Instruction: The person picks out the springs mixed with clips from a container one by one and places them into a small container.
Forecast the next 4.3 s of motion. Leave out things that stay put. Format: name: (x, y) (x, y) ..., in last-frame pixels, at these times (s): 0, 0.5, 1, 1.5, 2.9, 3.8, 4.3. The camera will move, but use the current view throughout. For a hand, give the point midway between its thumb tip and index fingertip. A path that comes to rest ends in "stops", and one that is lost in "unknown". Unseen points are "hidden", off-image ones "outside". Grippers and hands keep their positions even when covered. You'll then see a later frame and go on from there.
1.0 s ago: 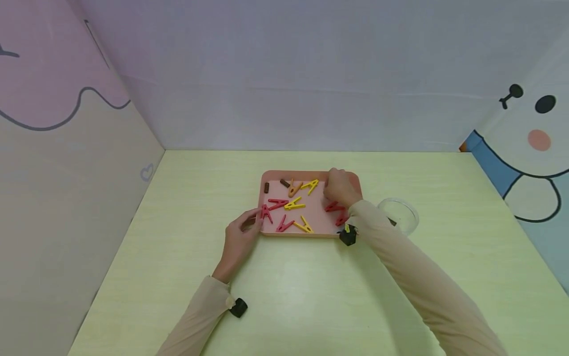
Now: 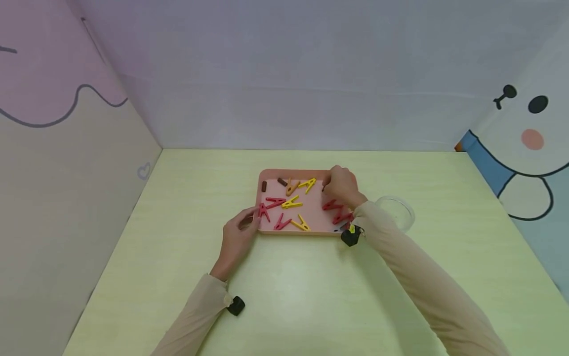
small brown spring: (325, 187) (325, 189) (327, 189) (328, 189) (332, 192) (337, 193) (340, 194)
right hand: (322, 189) (323, 191) (324, 192) (325, 192) (330, 194) (334, 195) (338, 197)

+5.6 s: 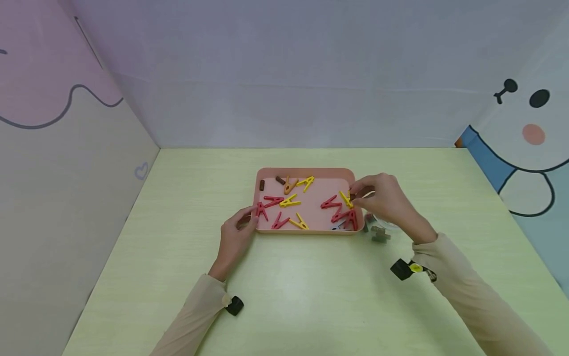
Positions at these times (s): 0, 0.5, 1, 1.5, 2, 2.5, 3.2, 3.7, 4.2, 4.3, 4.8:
small brown spring: (352, 196) (358, 197) (364, 199) (371, 202) (376, 204) (383, 207) (387, 210) (389, 211) (390, 211) (385, 217) (385, 217)
right hand: (351, 198) (356, 198) (363, 200) (368, 203) (373, 205) (380, 209) (384, 211) (387, 213) (388, 212) (389, 211) (388, 205)

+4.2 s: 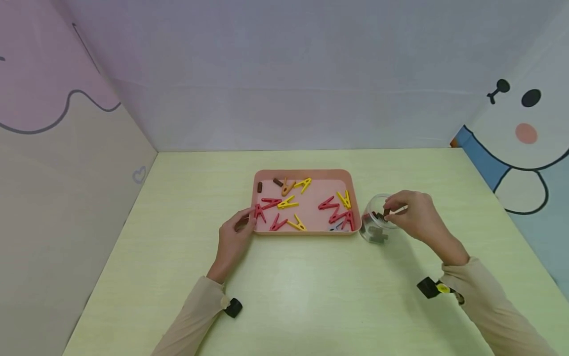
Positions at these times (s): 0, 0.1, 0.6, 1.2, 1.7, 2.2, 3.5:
right hand: (385, 212) (386, 212) (384, 206) (367, 199) (347, 193) (333, 191) (300, 185)

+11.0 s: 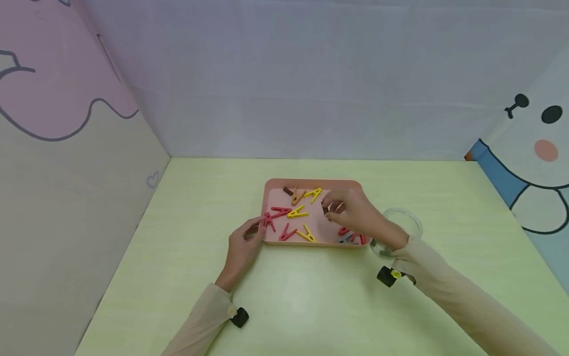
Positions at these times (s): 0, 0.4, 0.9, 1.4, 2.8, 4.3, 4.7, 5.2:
small brown spring: (325, 210) (332, 211) (346, 217) (360, 219) (386, 219) (395, 225) (394, 233) (394, 233)
right hand: (322, 214) (330, 215) (343, 220) (359, 223) (384, 225) (393, 228) (394, 225) (386, 217)

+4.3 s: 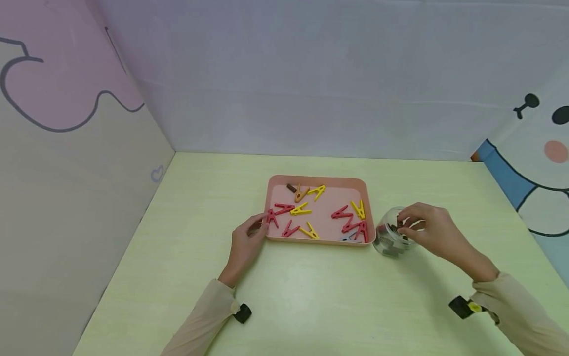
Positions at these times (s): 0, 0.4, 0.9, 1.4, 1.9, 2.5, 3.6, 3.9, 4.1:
right hand: (397, 226) (399, 224) (391, 216) (378, 208) (364, 203) (349, 198) (325, 187) (319, 187) (315, 187)

